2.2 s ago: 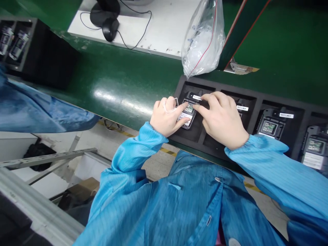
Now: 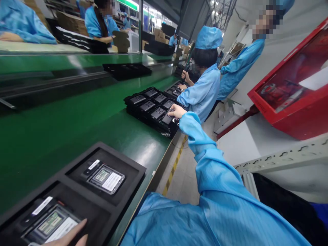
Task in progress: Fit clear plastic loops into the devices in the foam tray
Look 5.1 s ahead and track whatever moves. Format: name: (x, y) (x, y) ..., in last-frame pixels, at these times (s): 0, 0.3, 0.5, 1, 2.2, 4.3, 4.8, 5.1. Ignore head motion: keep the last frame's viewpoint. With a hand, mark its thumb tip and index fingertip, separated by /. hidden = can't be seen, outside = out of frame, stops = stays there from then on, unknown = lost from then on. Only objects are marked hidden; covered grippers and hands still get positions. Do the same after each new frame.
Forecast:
bunch of clear plastic loops: hidden outside (65, 233) (85, 211) (91, 207) (107, 177) (99, 185) outside
black battery pack: (169, 118) (164, 110) (134, 132) (94, 185) (100, 186) (98, 180) stops
black battery pack: (158, 113) hidden hidden hidden hidden (157, 116) (138, 135) (118, 156)
right hand: (168, 112)/(171, 110) (165, 108)/(166, 101) (138, 132)/(137, 121) (97, 182)/(90, 171) (101, 182)/(91, 178) (155, 115)/(162, 110) unknown

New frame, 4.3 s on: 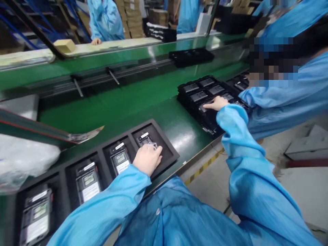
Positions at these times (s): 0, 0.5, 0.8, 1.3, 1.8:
bunch of clear plastic loops: (152, 146) (147, 148) (86, 174) (102, 175) (104, 173)
black battery pack: (207, 107) (183, 121) (163, 133) (113, 164) (120, 163)
left hand: (160, 154)/(159, 152) (158, 158)/(158, 148) (120, 175)/(111, 166) (126, 178)/(114, 167) (125, 177)/(115, 167)

